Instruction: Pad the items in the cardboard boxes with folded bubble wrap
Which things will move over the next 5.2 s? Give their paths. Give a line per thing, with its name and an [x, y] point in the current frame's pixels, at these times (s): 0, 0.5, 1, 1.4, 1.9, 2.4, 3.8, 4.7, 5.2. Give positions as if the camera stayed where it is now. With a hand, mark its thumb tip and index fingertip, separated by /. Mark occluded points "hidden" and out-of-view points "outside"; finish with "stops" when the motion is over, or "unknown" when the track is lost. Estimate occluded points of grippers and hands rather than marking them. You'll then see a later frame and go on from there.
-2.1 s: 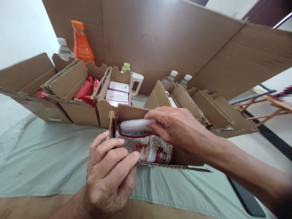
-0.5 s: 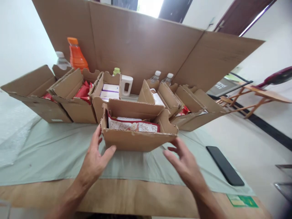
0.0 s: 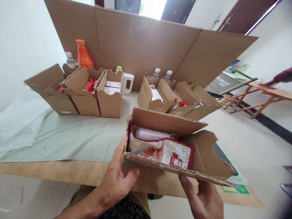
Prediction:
cardboard box with red and white pouch: [169, 149] [123, 132] [128, 124] [135, 117] [137, 98] [137, 90] stops
cardboard box with white and purple packs: [111, 94] [111, 94] [111, 94] [111, 94] [111, 94] [111, 94] [136, 138] [146, 119] [146, 119]
flat bubble wrap sheet: hidden hidden hidden hidden hidden hidden hidden [26, 113] [19, 119]
left hand: [131, 162]/[125, 137] [111, 172]/[97, 150] [138, 191]/[126, 158] [142, 175]/[138, 149] [143, 137]/[142, 120] [140, 183]/[145, 160] [107, 156]/[98, 138] [46, 132]/[45, 122] [6, 129]/[12, 127]
right hand: [177, 169]/[180, 162] [146, 134]/[146, 121] [147, 117]/[145, 109] [148, 121]/[142, 118] [151, 122]/[145, 121] [136, 121]/[135, 117] [153, 170]/[158, 155] unknown

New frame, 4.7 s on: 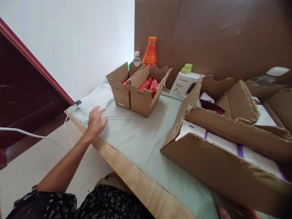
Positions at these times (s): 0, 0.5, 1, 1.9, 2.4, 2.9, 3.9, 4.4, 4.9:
cardboard box with white and purple packs: [228, 149] [228, 149] [228, 149] [228, 149] [228, 149] [228, 149] [189, 155] [147, 142] [148, 134]
flat bubble wrap sheet: [100, 100] [96, 104] [98, 127] [273, 158] [256, 167] [147, 136] stops
left hand: [106, 118]/[107, 111] [90, 108]/[92, 107] [97, 132]/[99, 134] [210, 130]/[212, 137] [257, 173]/[211, 148] unknown

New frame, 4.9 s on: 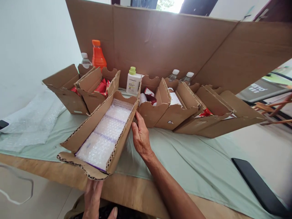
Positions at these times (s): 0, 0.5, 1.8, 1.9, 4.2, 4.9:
cardboard box with white and purple packs: [105, 133] [118, 111] [125, 91] stops
cardboard box with red snack bags: [97, 89] [97, 89] [88, 99] [85, 105] [156, 125] [156, 125]
folded bubble wrap piece: hidden hidden hidden hidden [47, 185] [139, 174]
left hand: [121, 208]/[101, 174] [120, 164]/[119, 141] [85, 162]/[78, 147] [80, 163]/[71, 146] [40, 169]/[44, 170] [115, 157]/[111, 159]
right hand: [133, 122]/[133, 109] [138, 127]/[134, 124] [90, 106]/[87, 107] [90, 115]/[87, 117] [154, 189]/[154, 172] [164, 170]/[164, 161]

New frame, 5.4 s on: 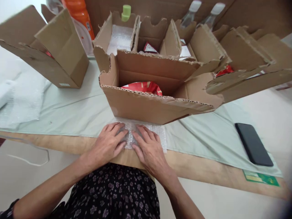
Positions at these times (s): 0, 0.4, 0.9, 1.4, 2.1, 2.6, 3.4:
folded bubble wrap piece: [135, 135] [141, 137] [135, 144] [102, 155] [84, 125] [90, 121] [86, 119]
left hand: [124, 141]/[130, 133] [119, 141]/[126, 133] [115, 149]/[125, 143] [88, 125]/[100, 127] [87, 139]/[90, 132] [89, 142]/[90, 131] [89, 136]/[88, 127]
right hand: [136, 144]/[132, 133] [174, 153]/[167, 144] [163, 162]/[155, 159] [134, 162]/[123, 161] [106, 134]/[103, 125] [107, 139]/[100, 136] [104, 133]/[97, 131]

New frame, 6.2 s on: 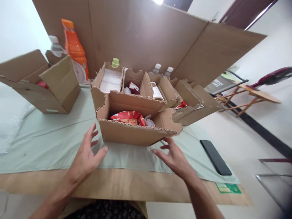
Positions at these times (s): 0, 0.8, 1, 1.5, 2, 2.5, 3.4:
cardboard box with red snack bags: [135, 122] [143, 141] [141, 148] [44, 152] [75, 132] [64, 119] [79, 88]
left hand: [105, 143]/[94, 123] [104, 172]/[99, 159] [104, 182]/[101, 168] [36, 190]/[24, 175] [48, 138]/[46, 122] [20, 130]/[50, 123] [67, 108]/[64, 106]
right hand: [153, 146]/[156, 137] [150, 164]/[154, 162] [151, 170]/[156, 173] [97, 166]/[103, 139] [112, 159]/[114, 142] [92, 149]/[89, 133] [98, 133]/[94, 127]

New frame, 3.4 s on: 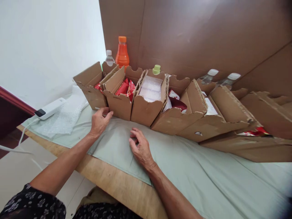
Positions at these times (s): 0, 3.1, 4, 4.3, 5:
long bubble wrap strip: hidden [115, 159] [168, 189] outside outside
left hand: [110, 110]/[108, 108] [146, 186]/[144, 189] [121, 165]/[119, 162] [152, 207]/[164, 209] outside/[206, 218]
right hand: [131, 139]/[128, 132] [166, 210]/[171, 178] [212, 206]/[212, 191] outside outside

